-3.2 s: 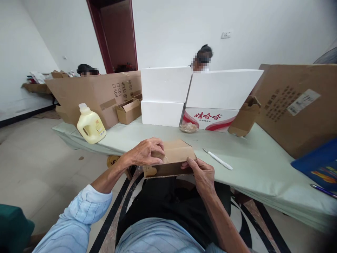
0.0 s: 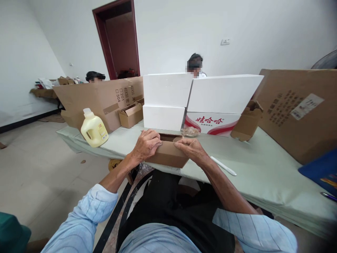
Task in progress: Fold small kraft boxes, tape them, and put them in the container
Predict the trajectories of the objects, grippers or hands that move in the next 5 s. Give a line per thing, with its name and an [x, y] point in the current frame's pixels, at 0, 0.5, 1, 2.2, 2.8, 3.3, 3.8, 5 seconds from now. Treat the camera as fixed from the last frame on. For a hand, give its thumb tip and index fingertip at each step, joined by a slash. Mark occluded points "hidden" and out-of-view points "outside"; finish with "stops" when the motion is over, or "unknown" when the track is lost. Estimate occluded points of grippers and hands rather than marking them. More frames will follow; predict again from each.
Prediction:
small kraft box: [167, 151] [164, 153] [162, 163] [164, 163] [167, 165] [167, 166] [168, 165] hidden
left hand: [162, 141]/[160, 146] [152, 141]/[152, 145] [149, 152]/[150, 154] [162, 158]/[163, 160] [162, 163]/[161, 167] [162, 158]/[159, 162] [168, 135]/[163, 137] [194, 136]/[195, 133]
right hand: [174, 142]/[176, 148] [173, 145]/[180, 158] [178, 154]/[174, 168] [179, 156]/[174, 170] [180, 160]/[174, 173] [182, 163]/[175, 176] [189, 164]/[181, 179] unknown

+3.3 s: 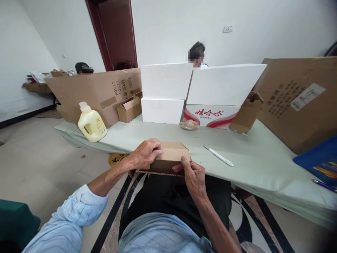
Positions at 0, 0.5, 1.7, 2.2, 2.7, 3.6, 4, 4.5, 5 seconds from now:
small kraft box: [166, 158] [174, 153] hidden [215, 132] [197, 137] [171, 145] [170, 140] [175, 140] [210, 136]
left hand: [161, 151]/[158, 155] [167, 128]/[162, 131] [194, 129]/[194, 126] [194, 129]/[194, 126] [187, 121]/[191, 122] [161, 149]/[167, 139] [150, 151]/[161, 136] [159, 130]/[147, 124] [182, 120]/[172, 110]
right hand: [182, 155]/[174, 168] [188, 156]/[180, 170] unknown

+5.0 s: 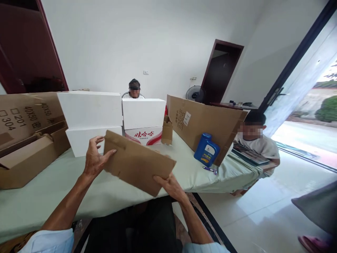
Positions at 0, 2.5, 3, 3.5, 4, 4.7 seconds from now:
small kraft box: [138, 163] hidden hidden [159, 124] stops
small kraft box: [26, 162] [35, 155] [87, 171] [120, 187] [113, 174] [113, 167]
left hand: [114, 150]/[102, 140] [26, 168]/[25, 165] [54, 169]/[51, 175] [95, 172]/[89, 182] [89, 193]/[82, 166] [95, 180]/[94, 156]

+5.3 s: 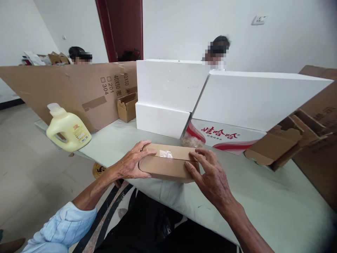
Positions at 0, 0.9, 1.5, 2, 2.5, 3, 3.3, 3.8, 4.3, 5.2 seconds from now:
white utility knife: hidden [226, 194] [196, 165] [187, 161] [192, 160] [219, 190] [236, 209] stops
left hand: [149, 176]/[156, 154] [152, 177]/[155, 158] [151, 179]/[154, 164] [148, 179]/[154, 162] [147, 179]/[153, 162] [149, 181]/[158, 158] [151, 168]/[158, 154] [150, 151]/[160, 143] [148, 145]/[160, 141] [144, 169]/[144, 153]
right hand: [189, 161]/[189, 154] [234, 204]/[238, 211] [209, 168]/[206, 169] [198, 163]/[194, 162] [204, 161]/[201, 162] [226, 195]/[226, 193] [219, 185]/[217, 176] [183, 168]/[183, 162] [186, 170]/[183, 170] [212, 164]/[208, 152]

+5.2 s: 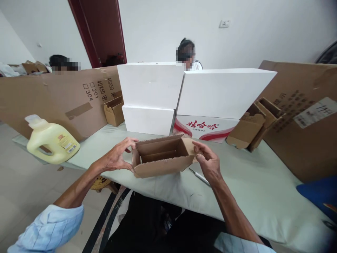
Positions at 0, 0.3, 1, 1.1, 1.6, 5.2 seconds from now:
small kraft box: [162, 157] [162, 160] [168, 167] [169, 166] [163, 161] hidden
small kraft box: [114, 112] [114, 112] [114, 112] [114, 112] [114, 112] [99, 122]
left hand: [135, 167]/[133, 152] [139, 173]/[133, 151] [147, 198]/[139, 152] [146, 192]/[138, 152] [147, 176]/[138, 150] [95, 124]/[95, 122]
right hand: [194, 153]/[191, 142] [196, 148]/[193, 144] [195, 144]/[195, 144] [196, 143]/[195, 143] [191, 149]/[197, 142] unknown

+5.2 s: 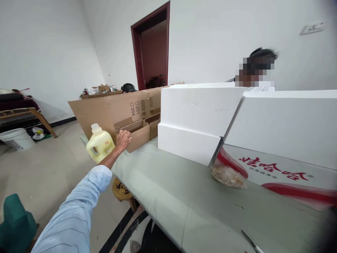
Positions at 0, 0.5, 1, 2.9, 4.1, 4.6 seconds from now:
small kraft box: [135, 136] [156, 185] [184, 219] [177, 224] [177, 227] [185, 230]
white utility knife: [256, 248] [256, 248] [256, 248] hidden [197, 220] [221, 231]
left hand: [131, 138]/[132, 135] [131, 164]/[127, 168] [157, 186]/[155, 190] [151, 241]/[167, 216] stops

